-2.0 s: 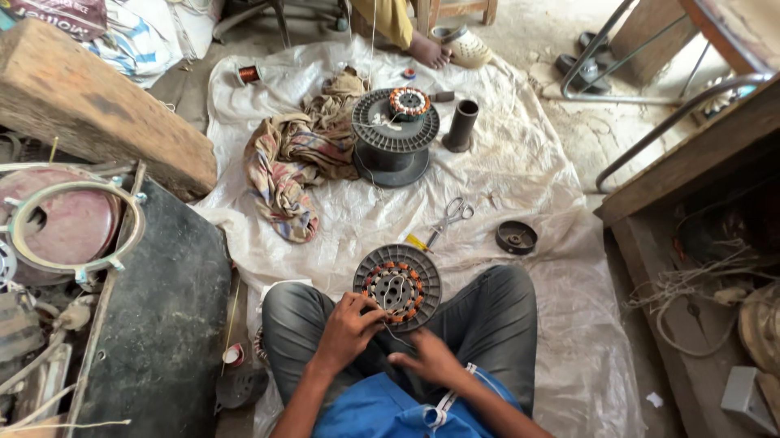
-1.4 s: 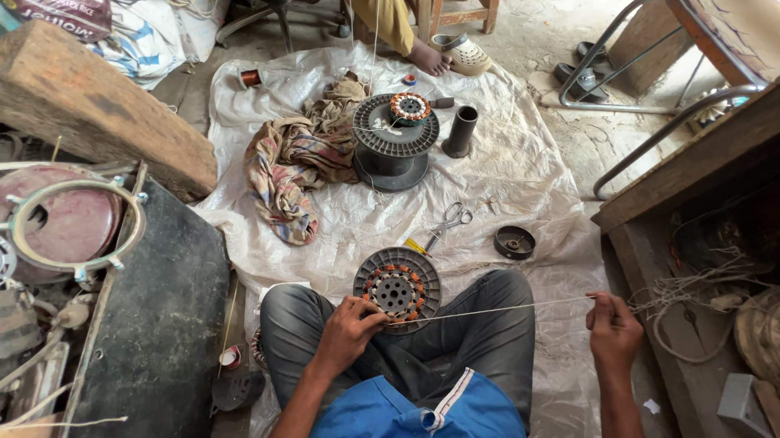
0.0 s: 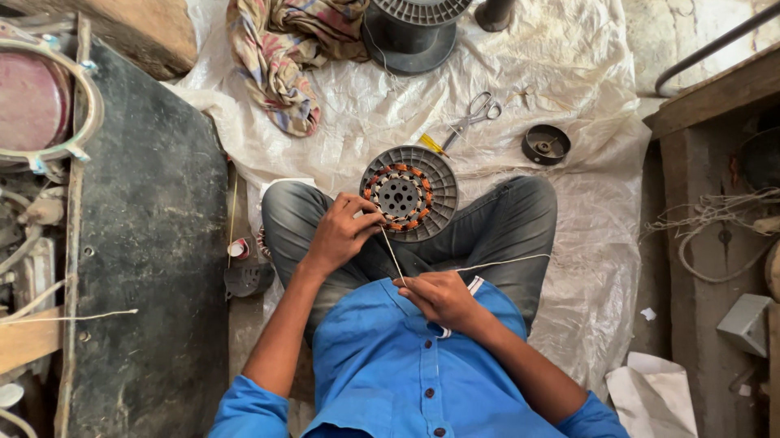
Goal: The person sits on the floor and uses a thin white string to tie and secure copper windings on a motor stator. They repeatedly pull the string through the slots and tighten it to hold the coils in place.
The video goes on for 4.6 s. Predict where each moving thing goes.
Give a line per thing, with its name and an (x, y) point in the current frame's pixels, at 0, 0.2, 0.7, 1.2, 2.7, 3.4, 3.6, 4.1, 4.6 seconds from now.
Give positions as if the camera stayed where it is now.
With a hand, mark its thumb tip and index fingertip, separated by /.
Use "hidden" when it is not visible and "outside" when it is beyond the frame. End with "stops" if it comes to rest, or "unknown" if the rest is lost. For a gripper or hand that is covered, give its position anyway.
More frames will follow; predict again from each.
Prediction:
thin white string: (397, 265) (396, 267) (435, 252) (393, 241) (326, 253) (395, 234) (396, 245) (322, 243) (302, 234)
left hand: (378, 231)/(381, 220) (384, 245)/(385, 229) (386, 274)/(383, 260) (303, 257)/(313, 253) (238, 182)/(216, 163) (360, 233)/(342, 202) (380, 257)/(390, 251) (397, 279)/(402, 244) (387, 259)/(374, 225)
right hand: (401, 295)/(398, 284) (400, 299)/(400, 289) (494, 242)/(496, 236) (476, 233)/(477, 225) (462, 218)/(466, 215) (426, 249)/(428, 242) (418, 251)/(419, 243) (411, 263)/(411, 253) (419, 253)/(421, 245)

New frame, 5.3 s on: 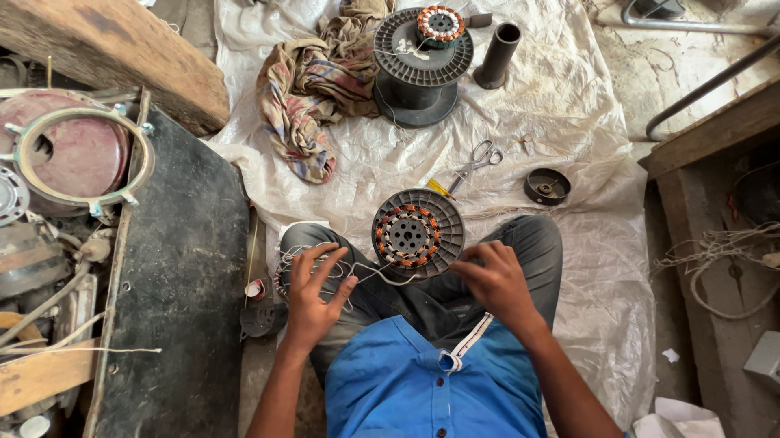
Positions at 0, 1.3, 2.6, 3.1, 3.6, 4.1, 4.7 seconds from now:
thin white string: (366, 269) (330, 257) (323, 255) (322, 254) (323, 254) (322, 254) (389, 282)
left hand: (355, 277)/(350, 257) (418, 277)/(414, 258) (391, 260)/(386, 255) (386, 253)/(381, 251) (386, 255)/(383, 251) (393, 256)/(392, 246) (402, 282)/(401, 275)
right hand: (458, 275)/(450, 265) (434, 272)/(430, 264) (416, 244)/(417, 241) (417, 244)/(417, 240) (415, 247)/(416, 244) (408, 243)/(411, 239) (393, 335)/(379, 323)

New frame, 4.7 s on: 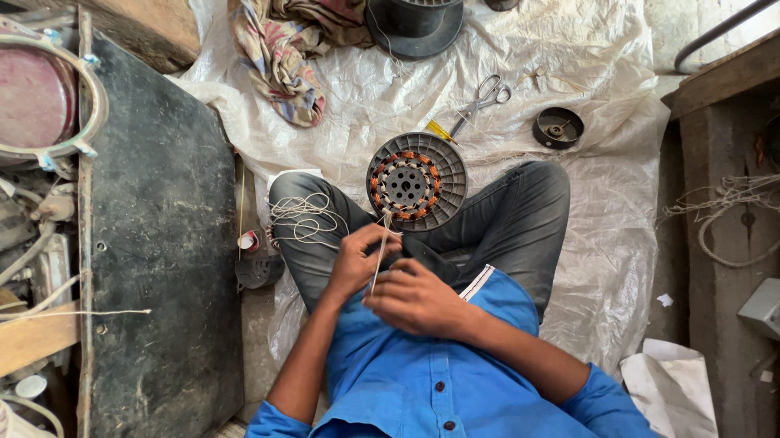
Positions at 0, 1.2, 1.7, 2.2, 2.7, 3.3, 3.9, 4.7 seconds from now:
thin white string: (383, 249) (429, 231) (463, 214) (417, 235) (425, 221) (464, 208) (489, 202) (489, 215)
left hand: (397, 249)/(396, 241) (395, 244)/(394, 237) (377, 242)/(374, 236) (391, 246)/(387, 241) (399, 258)/(394, 251) (389, 247)/(385, 240) (385, 249)/(383, 242) (399, 252)/(405, 245)
right hand: (387, 305)/(372, 294) (545, 203)/(564, 185) (603, 188)/(599, 183) (463, 252)/(458, 245) (488, 221)/(494, 198) (571, 194)/(596, 165) (749, 167)/(742, 164) (558, 193)/(559, 184)

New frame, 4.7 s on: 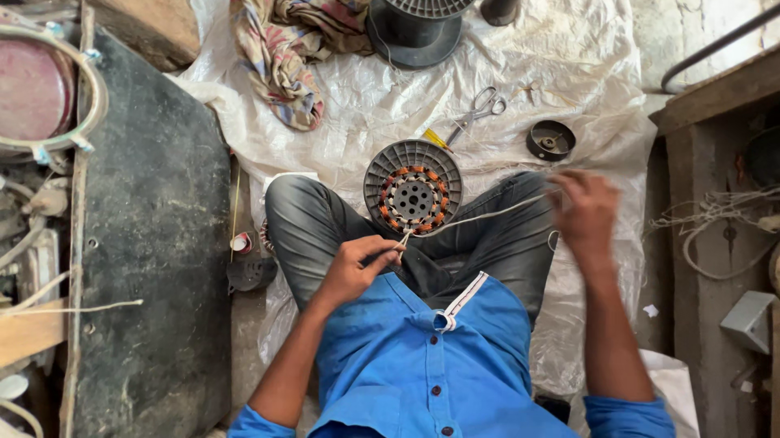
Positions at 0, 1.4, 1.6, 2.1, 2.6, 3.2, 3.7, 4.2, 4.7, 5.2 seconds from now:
motor stator with copper windings: (413, 200) (412, 197) (417, 198) (415, 202) (407, 200) (402, 198) (397, 198) (397, 197) (396, 202) (398, 196)
thin white string: (481, 217) (496, 223) (506, 222) (434, 247) (438, 231) (424, 246) (466, 246) (496, 233) (492, 230) (411, 277)
left hand: (394, 254)/(399, 247) (406, 240)/(405, 228) (409, 242)/(411, 228) (408, 243)/(411, 225) (399, 241)/(400, 225) (398, 238)/(395, 223) (395, 237)/(393, 223) (394, 236)/(390, 224) (397, 238)/(389, 228) (402, 267)/(406, 259)
right hand: (548, 196)/(549, 187) (417, 224)/(419, 217) (418, 225)/(422, 217) (464, 261)/(459, 255) (463, 238)/(472, 210) (434, 259)/(431, 265) (418, 249)/(418, 267) (418, 212)/(415, 225) (407, 189)/(404, 198) (419, 294)/(419, 290)

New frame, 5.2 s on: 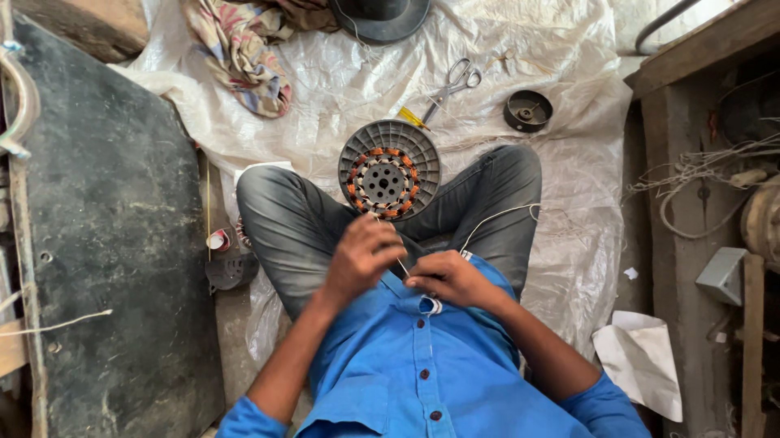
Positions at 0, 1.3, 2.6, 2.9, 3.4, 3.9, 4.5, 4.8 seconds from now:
thin white string: (405, 268) (373, 263) (327, 251) (364, 197) (357, 202) (399, 232) (326, 249) (318, 223)
left hand: (395, 257)/(399, 249) (398, 290)/(400, 271) (389, 260)/(393, 239) (227, 165)/(213, 152) (299, 201)/(303, 199) (368, 239)/(377, 231) (401, 253)/(401, 247) (405, 276)/(401, 269)
right hand: (412, 285)/(413, 281) (414, 275)/(407, 265) (419, 244)/(421, 235) (468, 215)/(470, 209) (455, 223)/(456, 216) (434, 239)/(434, 229) (427, 250)/(425, 241) (451, 226)/(448, 214)

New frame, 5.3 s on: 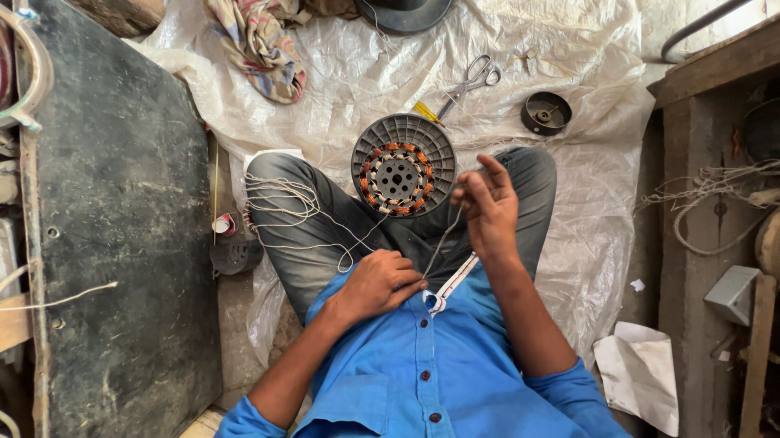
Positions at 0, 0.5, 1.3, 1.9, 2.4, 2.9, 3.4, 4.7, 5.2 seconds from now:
yellow-handled screwdriver: hidden hidden hidden hidden hidden hidden hidden (502, 209) (451, 235)
left hand: (424, 288)/(416, 283) (396, 239)/(394, 223) (389, 223)/(391, 219) (405, 218)/(402, 209) (412, 212)/(410, 200) (414, 210)/(410, 201) (414, 207)/(409, 199) (396, 223)/(415, 169) (416, 223)/(410, 173)
right hand: (476, 180)/(476, 164) (413, 235)/(411, 226) (411, 230)/(414, 213) (455, 223)/(457, 222) (552, 221)/(555, 217) (503, 243)/(509, 234) (518, 198)/(523, 180) (511, 181)/(496, 171) (441, 242)/(444, 217)

